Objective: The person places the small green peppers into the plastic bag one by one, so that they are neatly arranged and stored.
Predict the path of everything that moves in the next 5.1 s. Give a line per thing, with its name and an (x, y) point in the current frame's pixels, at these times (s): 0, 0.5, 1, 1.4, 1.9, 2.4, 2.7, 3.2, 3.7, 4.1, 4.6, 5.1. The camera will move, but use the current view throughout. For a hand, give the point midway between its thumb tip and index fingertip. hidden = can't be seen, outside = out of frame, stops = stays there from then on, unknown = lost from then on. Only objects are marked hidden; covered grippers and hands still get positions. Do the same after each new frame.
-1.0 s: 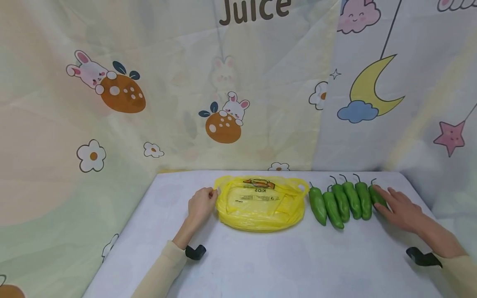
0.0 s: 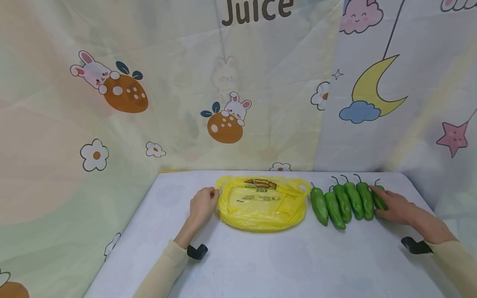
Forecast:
small green pepper: (379, 199) (380, 198) (381, 198) (383, 198) (385, 197) (387, 195) (386, 194) (383, 192) (378, 190) (372, 189) (364, 189) (351, 187)
right hand: (378, 200) (378, 199) (380, 199) (382, 199) (383, 198) (385, 195) (384, 194) (380, 192) (375, 190) (369, 189) (359, 188) (346, 187)

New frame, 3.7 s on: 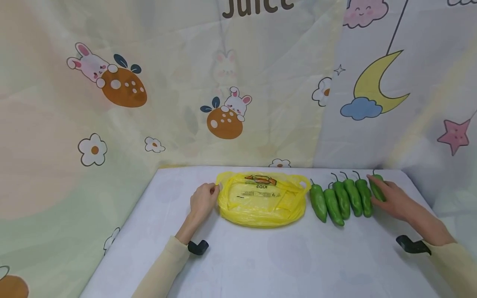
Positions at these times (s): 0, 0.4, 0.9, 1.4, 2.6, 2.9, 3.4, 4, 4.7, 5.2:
small green pepper: (378, 188) (371, 187) (364, 186) (351, 184) (316, 176) (303, 173) (267, 183) (243, 191) stops
right hand: (374, 188) (368, 187) (359, 186) (346, 184) (311, 176) (298, 172) (262, 183) (240, 191) stops

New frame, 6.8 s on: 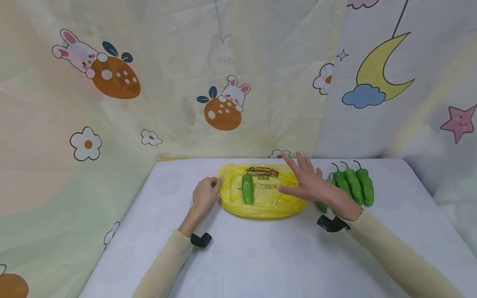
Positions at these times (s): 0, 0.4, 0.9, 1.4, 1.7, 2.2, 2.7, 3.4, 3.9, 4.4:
right hand: (283, 171) (303, 171) (333, 168) (359, 182) (362, 185) (365, 189) (367, 187) (366, 187) (361, 185) (354, 185)

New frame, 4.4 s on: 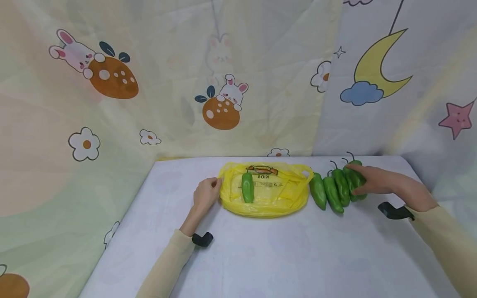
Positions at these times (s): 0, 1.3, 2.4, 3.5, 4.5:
small green pepper: (358, 178) (334, 171) (303, 165) (269, 183) (262, 185)
right hand: (353, 182) (327, 178) (296, 172) (262, 185) (257, 188)

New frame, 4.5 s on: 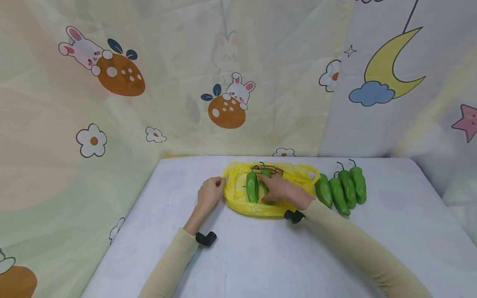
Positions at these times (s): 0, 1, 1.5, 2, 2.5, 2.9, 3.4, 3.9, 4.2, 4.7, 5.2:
right hand: (262, 188) (261, 188) (261, 185) (264, 184) (272, 181) (281, 178) (295, 175) (309, 173) (320, 174) (340, 178) (353, 182)

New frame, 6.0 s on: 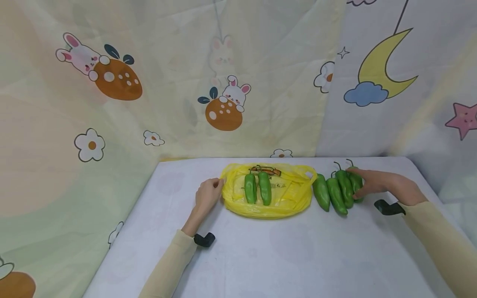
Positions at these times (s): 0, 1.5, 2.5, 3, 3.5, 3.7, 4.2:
small green pepper: (356, 184) (363, 184) (363, 178) (359, 176) (351, 174) (345, 174) (337, 169)
right hand: (355, 185) (360, 186) (358, 181) (354, 178) (345, 177) (340, 178) (330, 174)

